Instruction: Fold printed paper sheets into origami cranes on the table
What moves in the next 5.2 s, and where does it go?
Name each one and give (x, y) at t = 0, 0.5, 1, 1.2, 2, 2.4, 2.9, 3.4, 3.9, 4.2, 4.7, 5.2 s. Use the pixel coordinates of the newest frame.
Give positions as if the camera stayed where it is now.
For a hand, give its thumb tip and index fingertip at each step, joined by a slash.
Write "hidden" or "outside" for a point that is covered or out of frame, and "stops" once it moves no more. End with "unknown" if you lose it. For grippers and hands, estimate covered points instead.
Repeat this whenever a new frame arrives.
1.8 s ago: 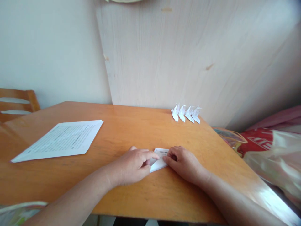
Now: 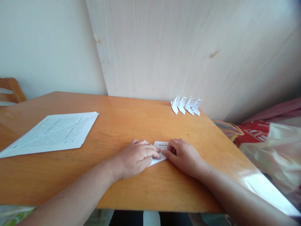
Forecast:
partly folded printed white paper: (159, 153) (160, 152) (160, 152) (161, 152) (165, 161) stops
left hand: (152, 157)/(164, 160) (156, 160)/(162, 162) (156, 160)/(162, 162) (159, 159)/(164, 164) (160, 161)/(169, 161) (159, 159)/(168, 158) (162, 160)/(169, 157) (166, 164)/(169, 159) (165, 165)/(170, 158) (165, 166)/(170, 157) (165, 166)/(171, 158) (159, 160)/(167, 149)
right hand: (166, 150)/(171, 154) (166, 150)/(172, 154) (165, 149)/(171, 153) (166, 149)/(172, 152) (178, 172)/(169, 163) (175, 184)/(166, 168) (174, 184)/(166, 168) (173, 185)/(165, 168) (175, 189)/(165, 173) (172, 190)/(164, 173) (166, 197)/(162, 176) (165, 195)/(162, 177)

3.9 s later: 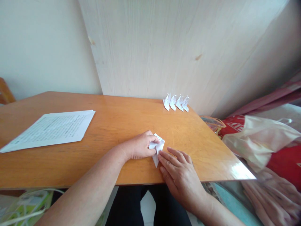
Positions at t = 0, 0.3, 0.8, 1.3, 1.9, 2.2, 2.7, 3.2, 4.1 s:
left hand: (157, 152)/(161, 146) (157, 152)/(161, 146) (157, 152)/(162, 147) (152, 148)/(158, 139) (156, 150)/(158, 140) (156, 149)/(158, 140) (158, 150)/(160, 144) (159, 149)/(159, 143) (158, 149)/(157, 140)
right hand: (164, 167)/(157, 157) (162, 169)/(156, 157) (158, 174)/(155, 159) stops

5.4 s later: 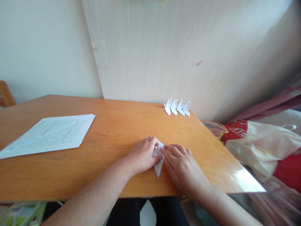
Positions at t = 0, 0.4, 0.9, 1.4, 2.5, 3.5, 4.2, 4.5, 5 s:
left hand: (161, 156)/(159, 149) (161, 156)/(159, 148) (159, 157)/(160, 151) (160, 157)/(160, 152) (159, 161)/(159, 153) (160, 166)/(160, 154) stops
right hand: (168, 161)/(159, 151) (165, 162)/(158, 154) (164, 162)/(158, 154) (162, 166)/(159, 157) (160, 174)/(158, 156) (164, 167)/(158, 153) (162, 159)/(167, 139) (166, 148)/(169, 135) (166, 146)/(169, 137)

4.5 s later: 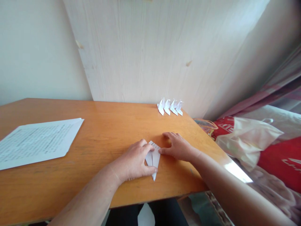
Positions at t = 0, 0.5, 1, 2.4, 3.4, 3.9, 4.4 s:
left hand: (154, 170)/(154, 155) (154, 170)/(155, 152) (155, 170)/(155, 152) (155, 164)/(156, 153) (152, 165)/(154, 156) (152, 163)/(154, 156) (167, 184)/(156, 161)
right hand: (161, 149)/(163, 135) (161, 147)/(164, 137) (162, 147)/(165, 138) (161, 159)/(162, 149) (158, 179)/(156, 160) (162, 173)/(161, 163) (173, 167)/(169, 161)

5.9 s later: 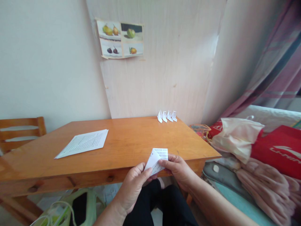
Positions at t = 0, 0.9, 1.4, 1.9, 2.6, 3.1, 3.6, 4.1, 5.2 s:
partly folded printed white paper: (158, 161) (157, 147) (156, 151) (156, 152) (156, 149) stops
left hand: (153, 167)/(158, 163) (150, 153)/(148, 142) (150, 156)/(154, 157) (151, 157)/(153, 159) (152, 153)/(152, 157) (152, 152)/(151, 157) (153, 152)/(149, 156) (149, 152)/(153, 152) (153, 158)/(157, 156)
right hand: (159, 162)/(155, 162) (161, 149)/(159, 149) (161, 155)/(160, 156) (162, 158)/(163, 158) (161, 152)/(164, 156) (161, 151)/(165, 153) stops

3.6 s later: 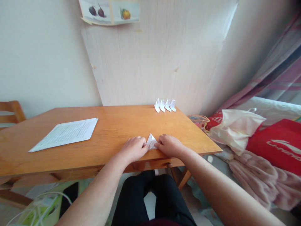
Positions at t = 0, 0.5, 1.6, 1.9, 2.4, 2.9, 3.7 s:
left hand: (147, 145)/(144, 149) (143, 146)/(147, 146) (148, 153)/(153, 150) stops
right hand: (157, 144)/(160, 145) (156, 145)/(160, 146) (156, 144)/(161, 146) (157, 145)/(161, 144) (156, 149)/(161, 147) (162, 148)/(162, 147) (163, 143)/(159, 144)

